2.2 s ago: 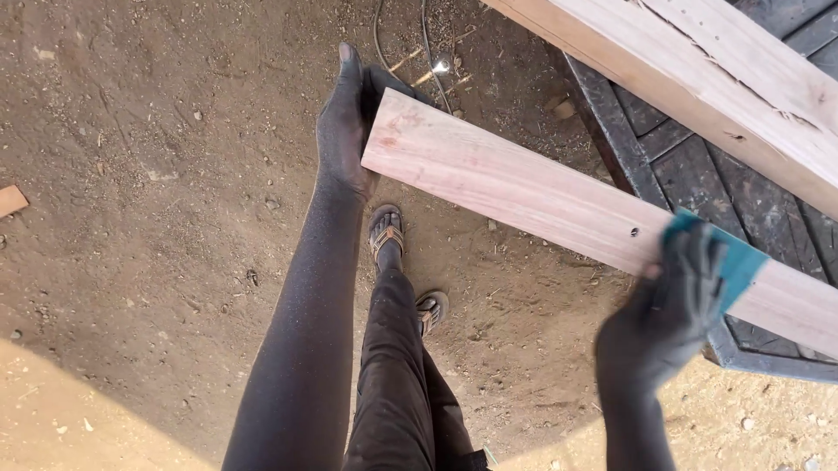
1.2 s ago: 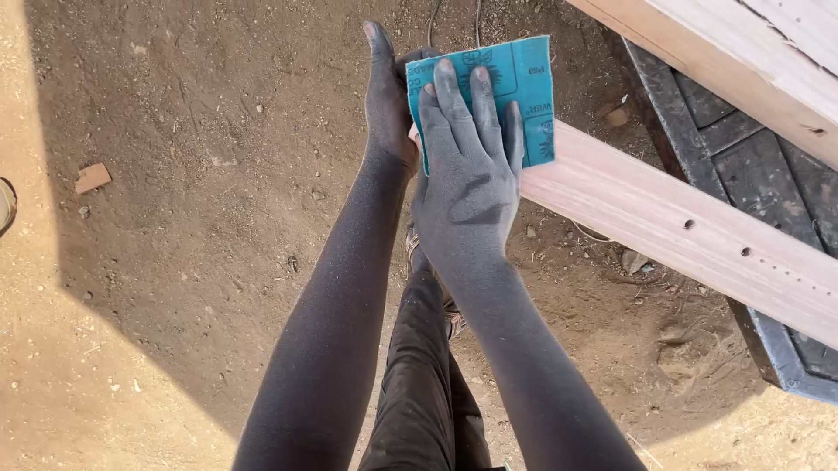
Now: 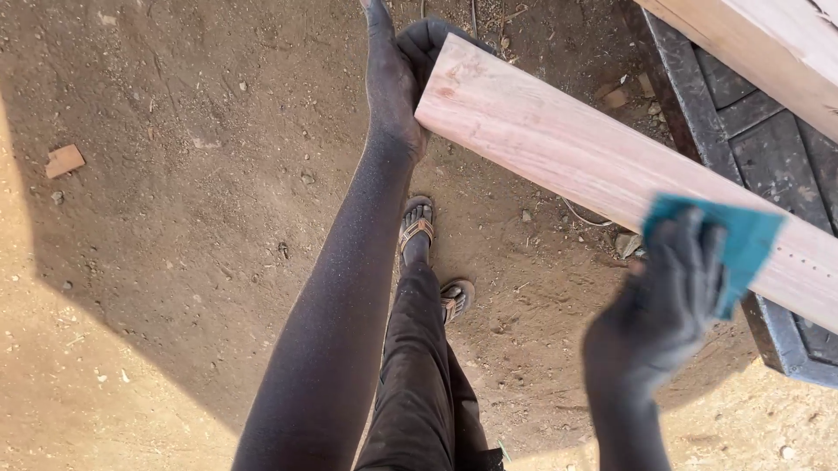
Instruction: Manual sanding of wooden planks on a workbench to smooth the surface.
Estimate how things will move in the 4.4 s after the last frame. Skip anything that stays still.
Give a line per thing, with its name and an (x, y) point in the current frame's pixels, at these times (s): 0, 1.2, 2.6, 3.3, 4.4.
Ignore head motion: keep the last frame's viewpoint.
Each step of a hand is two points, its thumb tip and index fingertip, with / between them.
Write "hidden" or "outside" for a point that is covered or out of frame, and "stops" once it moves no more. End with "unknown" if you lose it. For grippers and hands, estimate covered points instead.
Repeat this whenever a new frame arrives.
teal sandpaper sheet: (717, 249) outside (467, 62) (490, 68) outside
narrow pinkish wooden plank with drilled holes: (622, 177) (706, 197) (654, 186) (655, 187) (685, 231)
left hand: (366, 8)/(451, 48) outside/(466, 41) (346, 18)/(446, 34) (356, 17)/(468, 35) (382, 32)/(428, 52)
right hand: (637, 253)/(649, 223) (808, 298)/outside (422, 146)/(408, 86) (448, 151)/(430, 94) outside

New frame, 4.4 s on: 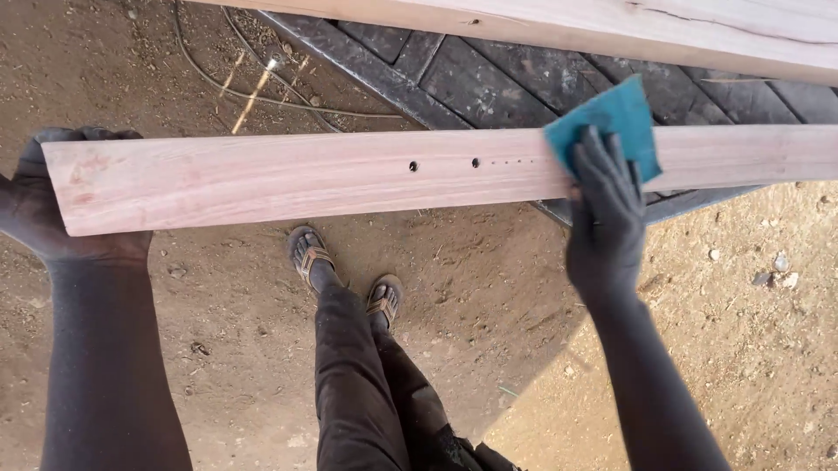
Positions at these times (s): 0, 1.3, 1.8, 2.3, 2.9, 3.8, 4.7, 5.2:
teal sandpaper sheet: (604, 135) (709, 119) (699, 85) (337, 93) (320, 116) (619, 89) (323, 106) (478, 104)
narrow pinkish wooden plank with drilled holes: (452, 167) (449, 141) (447, 108) (465, 112) (494, 114) (479, 103) (500, 109) (473, 105)
left hand: outside/(69, 147) outside/(74, 124) outside/(32, 52) outside/(44, 37) (10, 12)/(32, 60) (11, 1)/(44, 49) outside/(57, 45) outside/(42, 34)
right hand: (575, 188)/(571, 150) (684, 181)/(693, 140) (648, 105)/(653, 62) (301, 155)/(282, 91) (257, 177)/(247, 109) (555, 123)/(551, 81) (271, 155)/(251, 110) (424, 150)/(424, 104)

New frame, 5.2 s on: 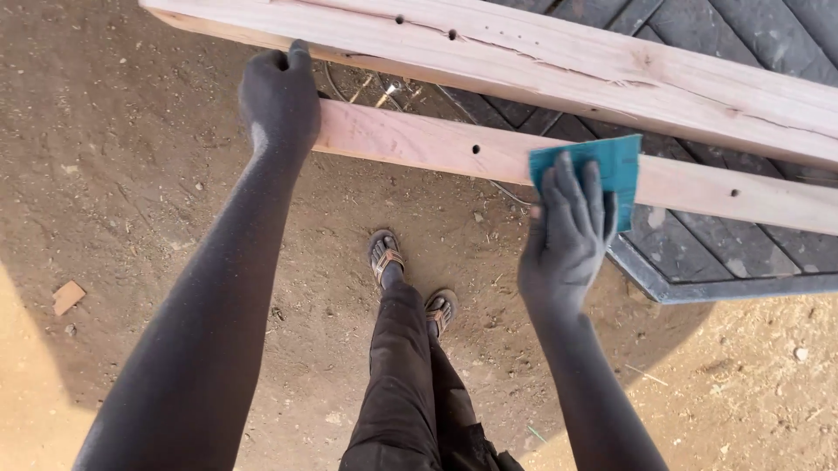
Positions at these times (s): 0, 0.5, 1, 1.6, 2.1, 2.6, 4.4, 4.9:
teal sandpaper sheet: (588, 181) (481, 141) (461, 141) (338, 127) (359, 126) (411, 167) (577, 208) (742, 218)
narrow pinkish wooden plank with drilled holes: (576, 170) (551, 167) (527, 146) (522, 175) (526, 178) (529, 188) (589, 197) (578, 207)
left hand: (296, 47)/(304, 84) (300, 41)/(306, 80) (284, 24)/(317, 68) (283, 101)/(297, 109) (269, 97)/(302, 131) (269, 102)/(304, 137) (494, 209)/(492, 148) (459, 221)/(455, 163)
right hand: (541, 204)/(546, 171) (447, 184)/(432, 131) (442, 192)/(412, 147) (362, 193)/(293, 152) (383, 195)/(308, 144) (432, 224)/(358, 179) (543, 230)/(556, 186) (689, 216)/(708, 185)

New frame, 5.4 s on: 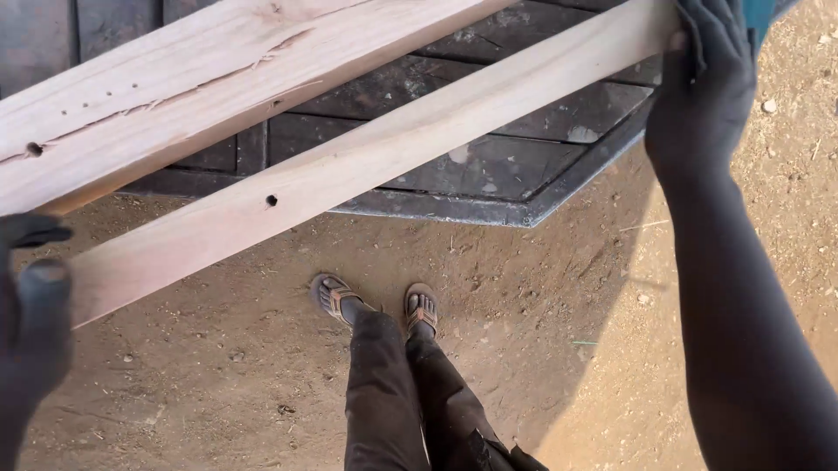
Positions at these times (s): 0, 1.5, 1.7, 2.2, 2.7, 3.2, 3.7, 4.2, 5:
teal sandpaper sheet: (757, 20) (674, 68) (449, 182) (366, 221) (310, 234) (339, 224) (482, 191) (410, 240) (635, 121)
right hand: (656, 39)/outside (591, 74)/(603, 21) (367, 176)/(371, 124) (318, 220)/(305, 173) (285, 261)/(252, 219) (306, 260)/(279, 221) (403, 212)/(401, 170) (374, 232)/(362, 188) (575, 133)/(576, 97)

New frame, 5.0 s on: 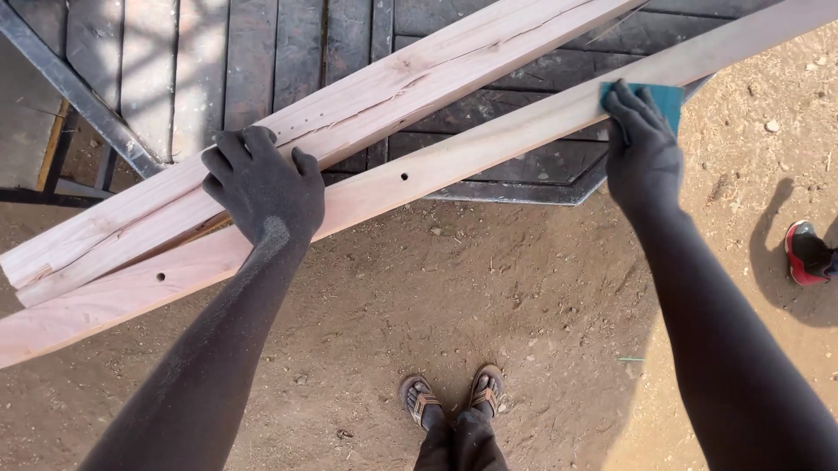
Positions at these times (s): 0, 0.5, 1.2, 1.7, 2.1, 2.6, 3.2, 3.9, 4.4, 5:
teal sandpaper sheet: (647, 109) (733, 61) (763, 47) (827, 9) (669, 71) (616, 65) (628, 100) (792, 48) (807, 34) (827, 3)
left hand: (297, 154)/(270, 143) (298, 157)/(274, 145) (299, 151)/(280, 135) (523, 23)/(470, 10) (518, 33)/(472, 8) (511, 35)/(469, 6) (504, 53)/(473, 11) (512, 49)/(475, 14) (509, 50)/(473, 13) (503, 59)/(476, 8)
right hand: (606, 122)/(603, 99) (703, 63)/(708, 45) (716, 49)/(726, 18) (768, 29)/outside (628, 92)/(627, 53) (588, 104)/(577, 71) (606, 127)/(596, 97) (730, 69)/(731, 40) (750, 50)/(749, 24) (762, 34)/(773, 1)

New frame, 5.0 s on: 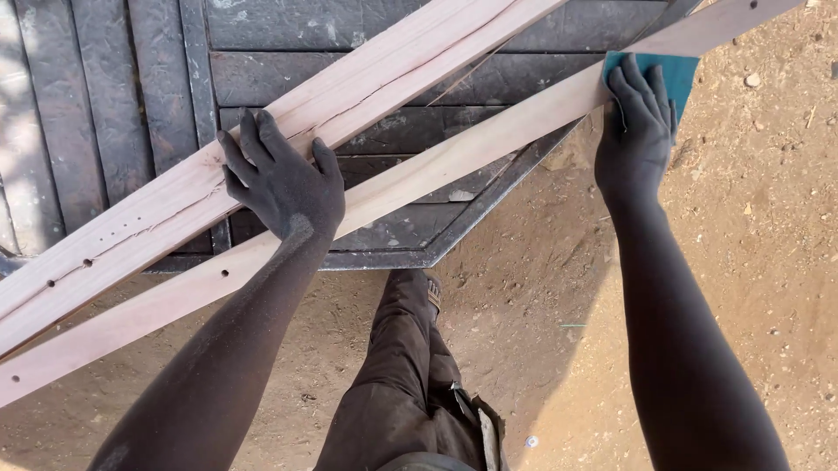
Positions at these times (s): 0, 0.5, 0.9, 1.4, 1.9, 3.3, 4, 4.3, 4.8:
teal sandpaper sheet: (651, 89) (603, 95) (624, 89) (453, 188) (685, 98) (554, 151) (535, 161) (561, 126) (580, 133)
narrow pinkish wooden plank with drilled holes: (419, 175) (419, 175) (481, 154) (359, 218) (418, 186) stops
left hand: (318, 149)/(263, 114) (325, 148)/(277, 110) (476, 181)/(471, 131) (355, 211)/(331, 181) (360, 143)/(309, 118) (353, 150)/(313, 122) (347, 137)/(311, 123) (342, 134)/(311, 123) (338, 133)/(308, 123)
right hand: (593, 112)/(600, 80) (555, 130)/(551, 95) (574, 103)/(590, 63) (391, 210)/(405, 164) (609, 93)/(622, 59) (516, 185)/(506, 153) (490, 174)/(500, 127) (523, 162)/(509, 124) (537, 165)/(524, 128)

